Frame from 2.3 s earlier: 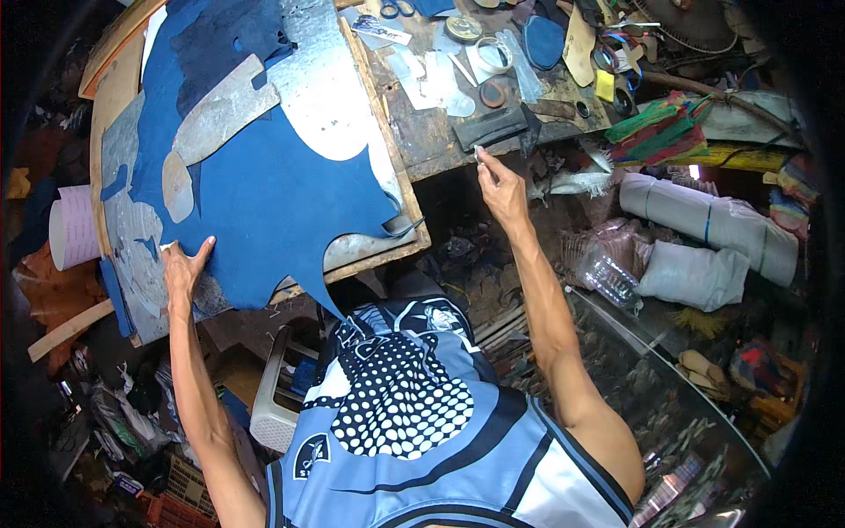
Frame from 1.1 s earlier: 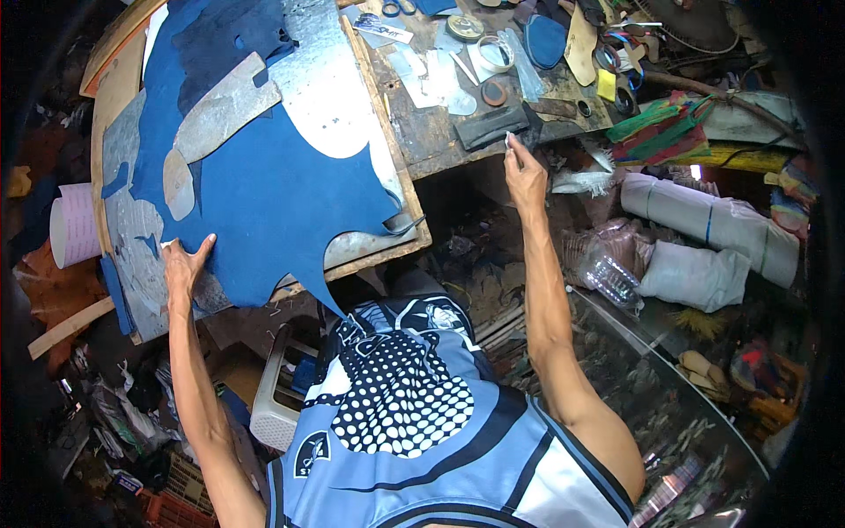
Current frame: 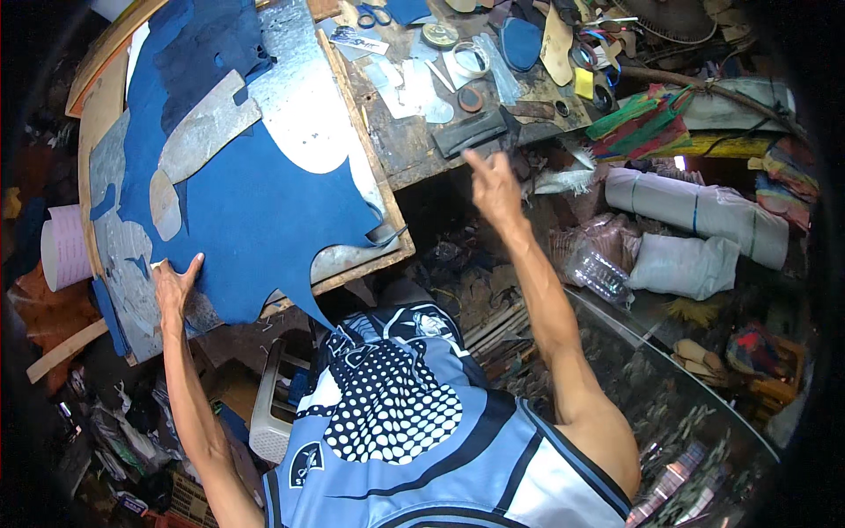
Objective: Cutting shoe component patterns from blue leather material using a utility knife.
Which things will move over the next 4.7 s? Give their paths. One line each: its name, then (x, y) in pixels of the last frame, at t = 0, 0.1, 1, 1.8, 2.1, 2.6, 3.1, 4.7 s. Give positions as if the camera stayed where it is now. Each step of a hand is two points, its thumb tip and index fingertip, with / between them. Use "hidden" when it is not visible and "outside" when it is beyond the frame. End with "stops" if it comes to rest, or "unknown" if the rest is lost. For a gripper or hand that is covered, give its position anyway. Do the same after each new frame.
small metal utility knife: (473, 161) (487, 154) (490, 153) (481, 161) (503, 151) (501, 150) (481, 155) (483, 158)
right hand: (488, 169)/(478, 149) (487, 169)/(477, 148) (487, 170)/(479, 148) (489, 170)/(483, 148) (494, 168)/(487, 147) (501, 160)/(501, 144) (491, 156)/(494, 140) (490, 169)/(478, 149)

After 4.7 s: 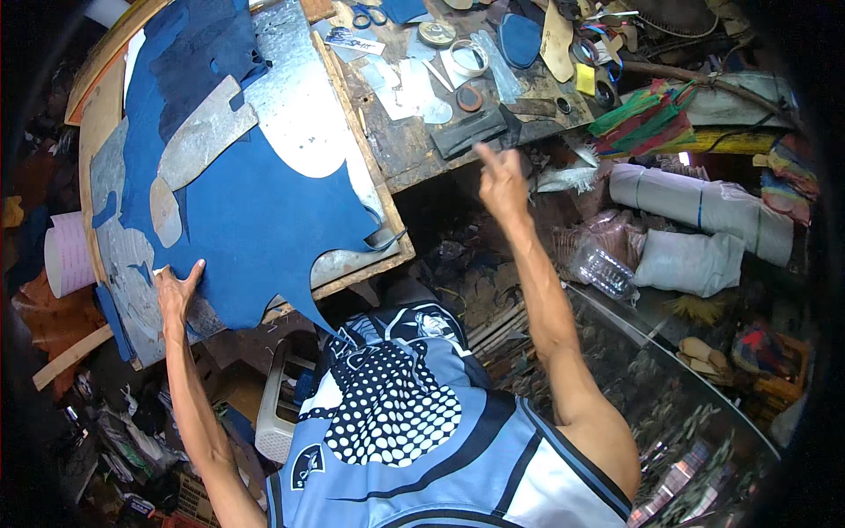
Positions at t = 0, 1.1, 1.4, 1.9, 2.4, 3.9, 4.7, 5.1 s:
small metal utility knife: (482, 157) (502, 143) (475, 157) (522, 149) (509, 177) (147, 274) (148, 277) (159, 270)
left hand: (200, 262)/(164, 268) (199, 263)/(164, 267) (200, 265)/(164, 269) (201, 262)/(164, 268) (200, 260)/(164, 265) (166, 290)/(159, 284) (163, 293)/(155, 283) (165, 291)/(162, 276)
right hand: (489, 169)/(477, 149) (500, 150)/(502, 136) (487, 159)/(488, 141) (522, 161)/(522, 137) (512, 167)/(512, 153) (149, 274)/(145, 264) (151, 277)/(148, 269) (164, 271)/(160, 265)

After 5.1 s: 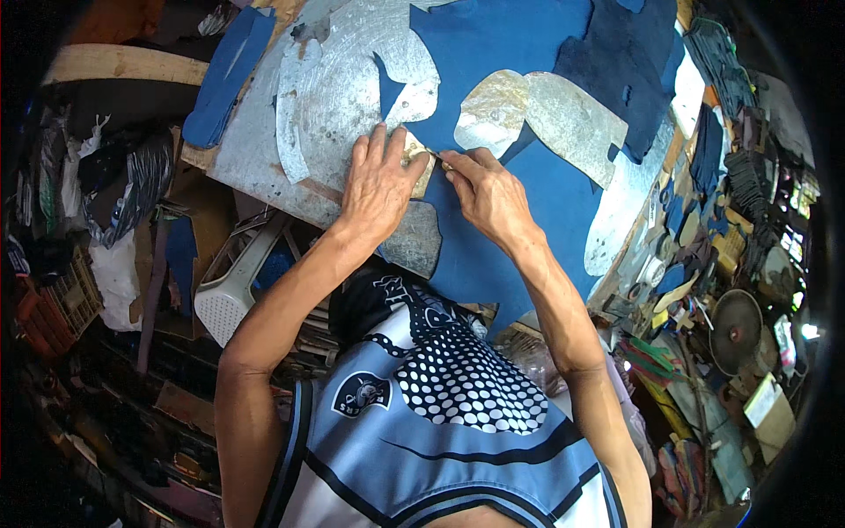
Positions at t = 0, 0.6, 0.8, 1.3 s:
small metal utility knife: (442, 161) (455, 166) (464, 163) (439, 174)
right hand: (455, 176)/(448, 157) (468, 177)/(460, 161) (470, 178)/(467, 160) (436, 190)/(448, 172)

